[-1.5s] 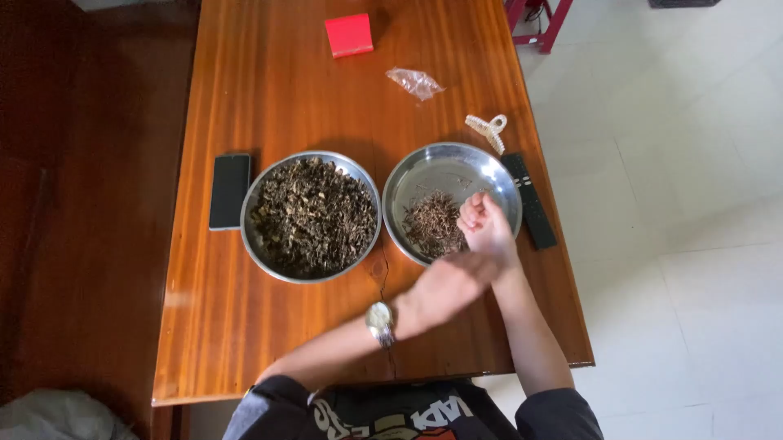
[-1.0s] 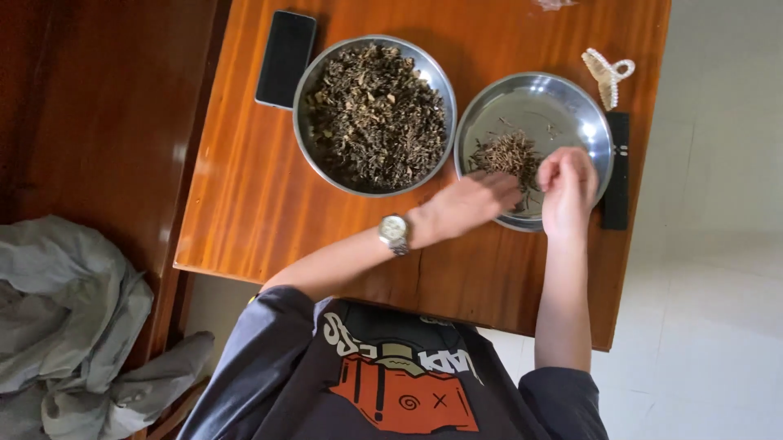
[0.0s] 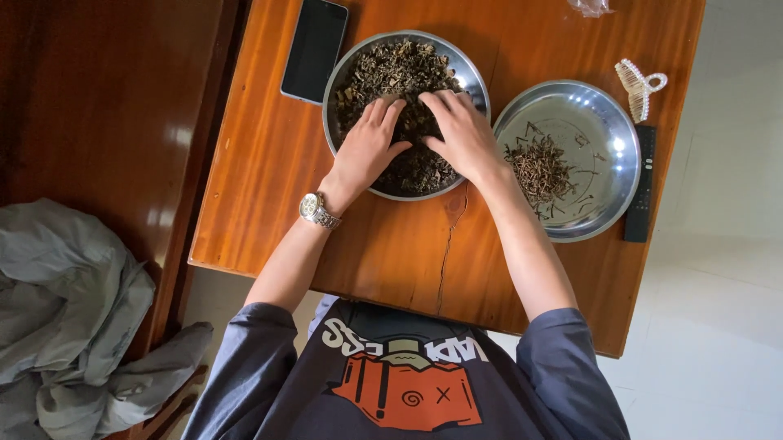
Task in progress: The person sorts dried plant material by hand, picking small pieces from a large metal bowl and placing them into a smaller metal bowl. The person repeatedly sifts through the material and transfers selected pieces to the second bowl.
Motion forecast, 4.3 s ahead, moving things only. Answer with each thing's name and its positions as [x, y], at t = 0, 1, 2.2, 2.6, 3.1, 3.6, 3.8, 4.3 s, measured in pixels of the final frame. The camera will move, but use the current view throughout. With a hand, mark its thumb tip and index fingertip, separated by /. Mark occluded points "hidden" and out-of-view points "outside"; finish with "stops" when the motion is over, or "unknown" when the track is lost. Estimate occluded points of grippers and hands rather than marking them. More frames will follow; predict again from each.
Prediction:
left hand: [410, 144]/[402, 101] [426, 130]/[407, 88] [396, 91]/[410, 74] [377, 89]/[405, 67] [371, 100]/[401, 81] [383, 105]/[423, 87] stops
right hand: [430, 139]/[423, 98] [426, 117]/[425, 88] [453, 115]/[437, 74] [476, 116]/[431, 69] [435, 115]/[431, 110] [429, 125]/[433, 112] [429, 124]/[431, 115] [435, 116]/[438, 120]

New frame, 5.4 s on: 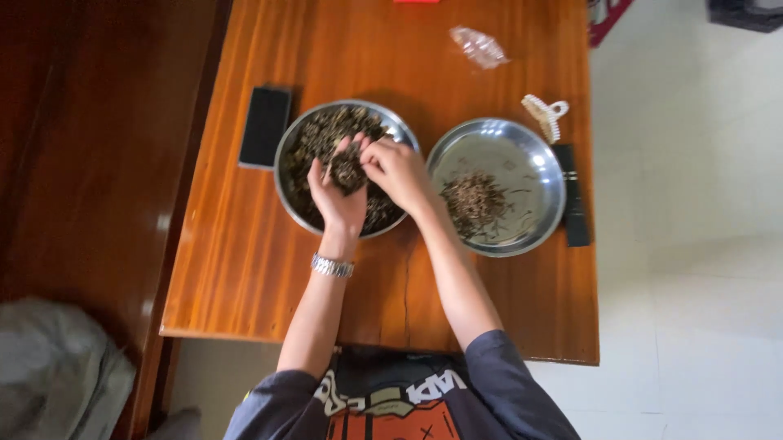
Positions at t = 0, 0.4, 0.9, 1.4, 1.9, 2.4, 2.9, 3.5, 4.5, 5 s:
left hand: [315, 159]/[349, 138] [317, 160]/[349, 138] [314, 161]/[346, 138] [309, 161]/[337, 137] [303, 162]/[333, 139] [301, 162]/[329, 135] [302, 162]/[331, 136] [300, 164]/[330, 134] stops
right hand: [364, 166]/[364, 166] [367, 166]/[369, 167] [362, 158]/[366, 166] [354, 166]/[357, 162] [360, 172]/[361, 167] [353, 176]/[354, 169] [356, 174]/[358, 171] [343, 185]/[348, 176] [351, 172]/[349, 169] [350, 189]/[343, 180]

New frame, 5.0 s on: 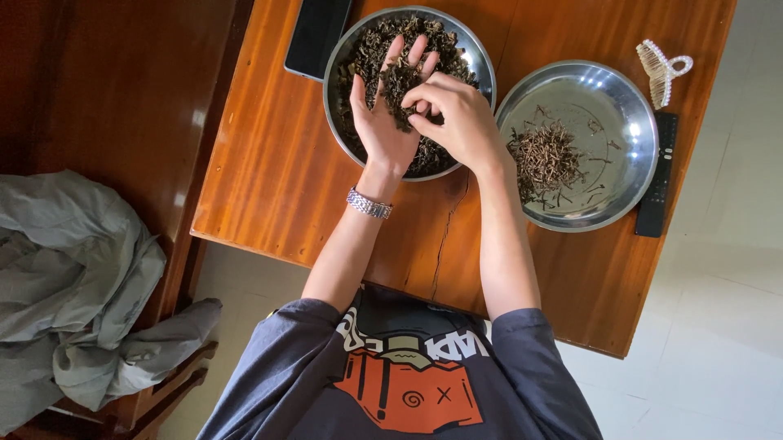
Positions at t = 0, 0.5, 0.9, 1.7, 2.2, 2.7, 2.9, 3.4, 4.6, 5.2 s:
handful of dried plant material: [399, 93] [401, 90] [401, 92] [406, 96] [403, 102] [404, 104] stops
right hand: [413, 117]/[408, 105] [412, 115]/[409, 109] [417, 115]/[405, 109] [546, 103]/[558, 108] [406, 114]/[404, 87] [422, 89]/[421, 80] [428, 96]/[431, 93] [424, 110]/[427, 107] [421, 105]/[426, 102] [449, 87]/[453, 93]

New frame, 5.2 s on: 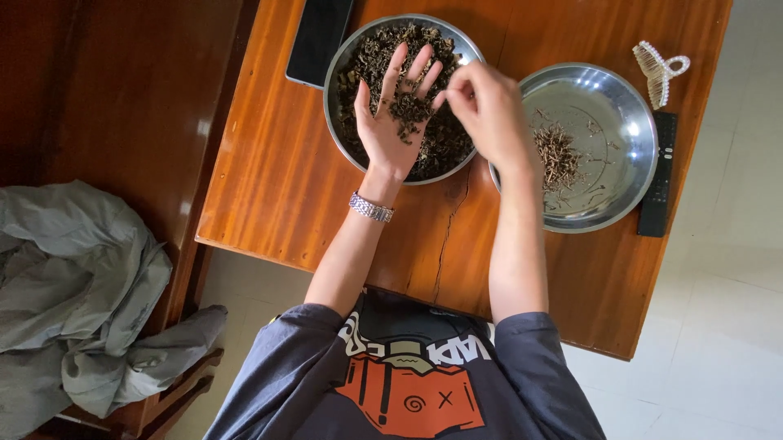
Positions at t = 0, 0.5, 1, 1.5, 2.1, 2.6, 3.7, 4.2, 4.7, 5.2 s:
left hand: [365, 80]/[406, 46] [368, 80]/[411, 45] [369, 80]/[417, 42] [371, 80]/[420, 42] [378, 83]/[420, 44] [390, 84]/[424, 41] [366, 79]/[415, 42] [371, 83]/[415, 43] [382, 84]/[424, 46] [407, 80]/[432, 51]
right hand: [450, 91]/[454, 96] [486, 102]/[490, 98] [428, 113]/[430, 110] [428, 108]/[430, 106] [416, 110]/[421, 106] [420, 108]/[417, 108] [417, 96]/[417, 99] [410, 104]/[417, 104] [416, 104]/[418, 106] [412, 108]/[415, 100]

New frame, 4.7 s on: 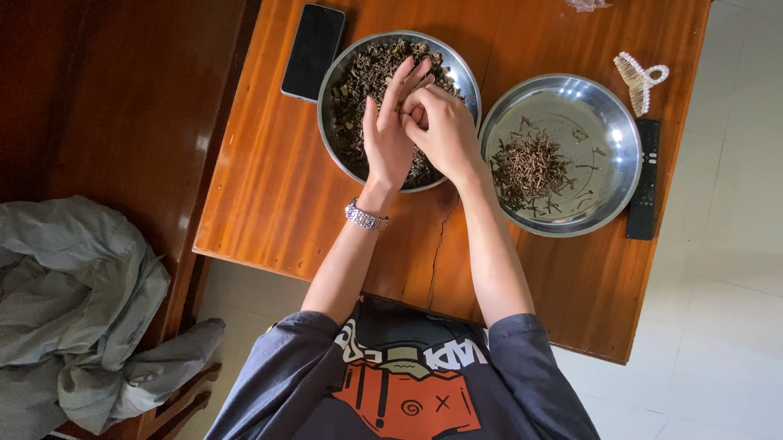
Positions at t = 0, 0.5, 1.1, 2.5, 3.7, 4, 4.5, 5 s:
left hand: [373, 97]/[413, 61] [396, 93]/[420, 65] [363, 94]/[408, 69] [441, 159]/[445, 117] [408, 129]/[406, 107] [408, 127]/[404, 111] [412, 124]/[397, 112] [411, 119]/[409, 95]
right hand: [407, 115]/[409, 117] [404, 120]/[406, 112] [436, 100]/[437, 104] [507, 129]/[519, 122] [463, 132]/[470, 128] [458, 132]/[460, 133] [450, 128]/[457, 134] [433, 164]/[442, 123]

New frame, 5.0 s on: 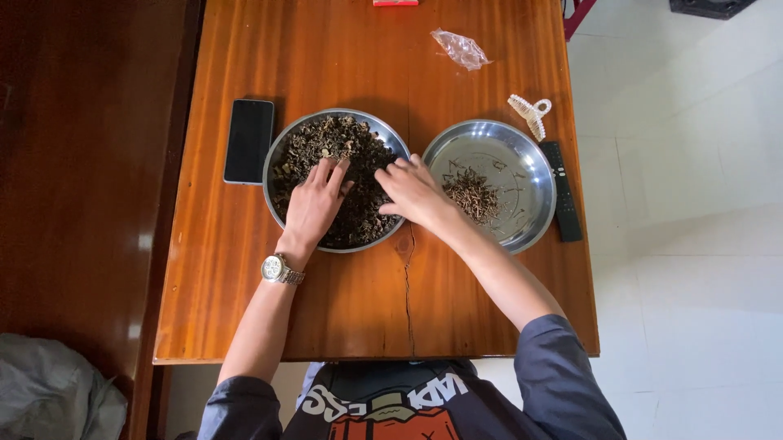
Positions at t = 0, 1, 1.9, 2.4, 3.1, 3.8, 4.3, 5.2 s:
left hand: [352, 182]/[345, 163] [359, 192]/[354, 178] [363, 207]/[366, 178] [365, 206]/[366, 178] [373, 237]/[369, 186] [370, 238]/[373, 187] [363, 217]/[368, 187] [362, 200]/[359, 193]
right hand: [382, 215]/[380, 178] [411, 189]/[418, 189] [553, 209]/[560, 186] stops

